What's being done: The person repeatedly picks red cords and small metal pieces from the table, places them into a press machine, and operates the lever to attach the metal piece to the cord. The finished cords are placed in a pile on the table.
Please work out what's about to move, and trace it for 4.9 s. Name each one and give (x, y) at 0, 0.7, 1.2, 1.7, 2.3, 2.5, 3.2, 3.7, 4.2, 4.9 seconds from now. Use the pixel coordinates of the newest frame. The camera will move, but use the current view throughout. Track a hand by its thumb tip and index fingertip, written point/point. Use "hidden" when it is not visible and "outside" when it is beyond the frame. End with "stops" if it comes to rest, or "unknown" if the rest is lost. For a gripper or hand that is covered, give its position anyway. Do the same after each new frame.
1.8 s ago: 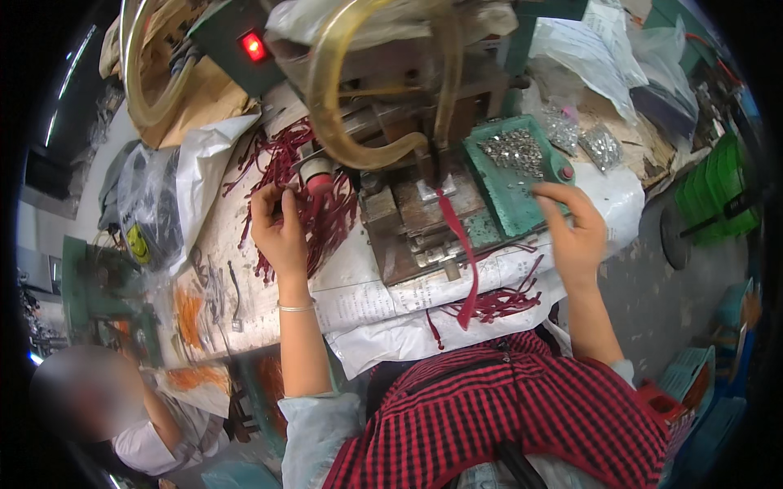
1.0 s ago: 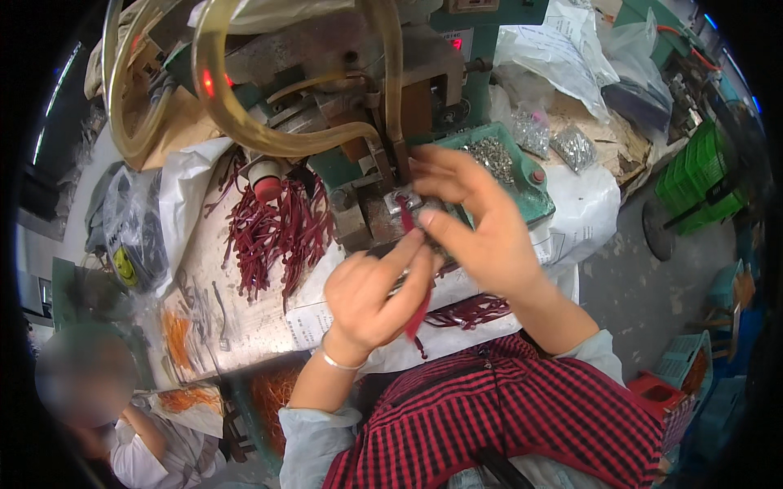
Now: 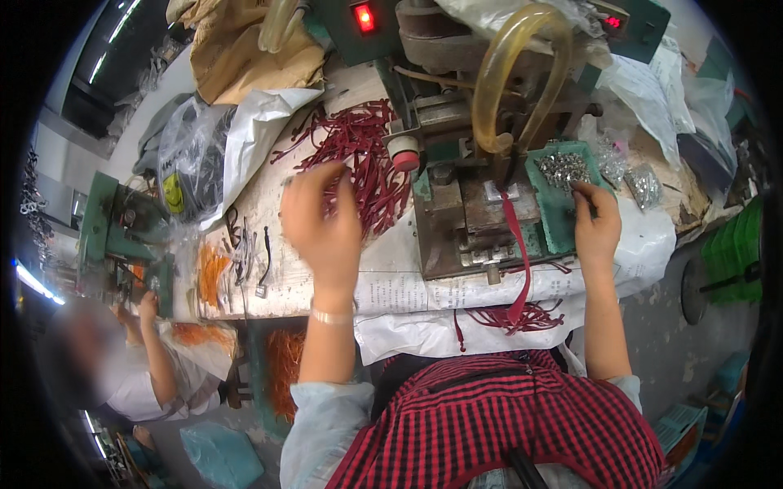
red cord: hidden (338, 185) (388, 209) (536, 261) (531, 263) (531, 263) (531, 263) (531, 263) hidden hidden
red cord: hidden hidden hidden hidden hidden hidden (348, 193) (379, 228) (496, 263) (518, 256)
small metal piece: (573, 186) (556, 194) (496, 181) hidden hidden hidden hidden hidden hidden hidden
small metal piece: hidden hidden hidden hidden hidden (575, 197) (546, 182) (497, 192) hidden hidden
left hand: (344, 176)/(342, 166) (355, 180)/(347, 172) (394, 201)/(386, 193) (520, 239)/(520, 241) (414, 262)/(404, 253) (367, 177)/(357, 177) (367, 190)/(362, 187) (419, 219)/(413, 212) (516, 241)/(527, 240) (363, 198)/(367, 189)
right hand: (581, 195)/(580, 185) (564, 209)/(564, 196) (500, 187)/(519, 150) (599, 183)/(613, 159) (579, 214)/(583, 207) (580, 204)/(581, 196) (553, 192)/(553, 179) (508, 190)/(524, 148) (603, 199)/(605, 174) (576, 204)/(579, 194)

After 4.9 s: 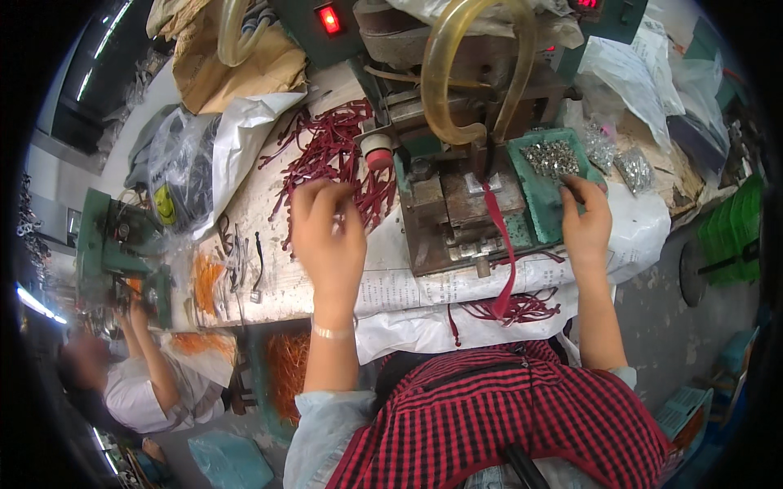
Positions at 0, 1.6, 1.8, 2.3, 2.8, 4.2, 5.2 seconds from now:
red cord: hidden (495, 252) (497, 253) (513, 249) (513, 249) hidden hidden
left hand: (347, 198)/(350, 189) (493, 241)/(503, 239) (492, 238)/(505, 234) (366, 255)/(364, 244) (364, 195)/(358, 195) (496, 224)/(504, 227) (368, 223)/(359, 226)
right hand: (565, 191)/(567, 181) (578, 180)/(589, 142) (582, 204)/(584, 188) (572, 200)/(574, 195) (601, 222)/(602, 214) (584, 189)/(583, 164) (567, 199)/(570, 192)

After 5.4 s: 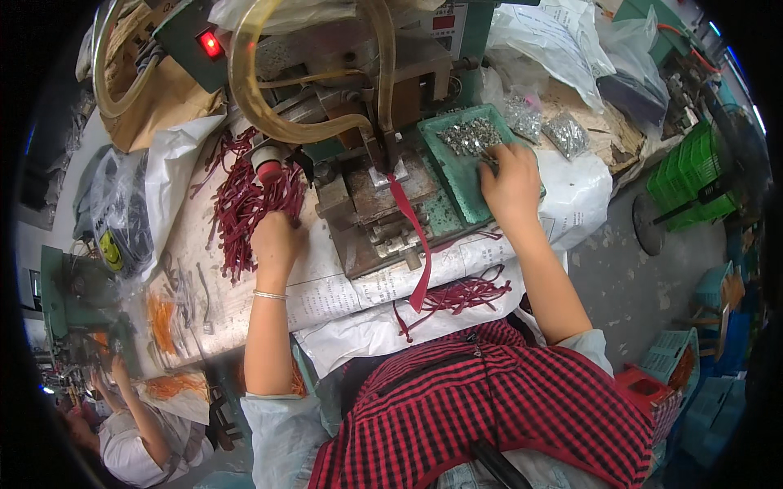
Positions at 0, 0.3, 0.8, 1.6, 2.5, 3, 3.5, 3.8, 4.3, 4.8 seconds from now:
red cord: hidden (233, 206) (257, 244) (379, 233) (425, 233) (424, 237) (424, 237) (424, 237) hidden hidden
red cord: hidden hidden hidden hidden hidden hidden (265, 203) (251, 217) (420, 237) (422, 243)
small metal piece: hidden hidden (461, 177) (388, 173) hidden hidden hidden hidden hidden hidden
small metal piece: hidden hidden hidden hidden hidden (483, 162) (422, 146) (396, 160) hidden hidden
left hand: (295, 225)/(287, 228) (232, 200)/(234, 198) (238, 231)/(262, 223) (381, 218)/(384, 213) (408, 257)/(406, 245) (268, 209)/(269, 207) (276, 193)/(273, 197) (271, 206)/(270, 204) (424, 234)/(427, 230) (417, 259)/(417, 244)
right hand: (486, 165)/(490, 156) (483, 166)/(488, 162) (467, 184)/(464, 169) (436, 183)/(432, 140) (490, 187)/(495, 183) (495, 171)/(494, 162) (432, 159)/(435, 139) (398, 165)/(414, 128) (485, 131)/(495, 94) (500, 186)/(504, 179)

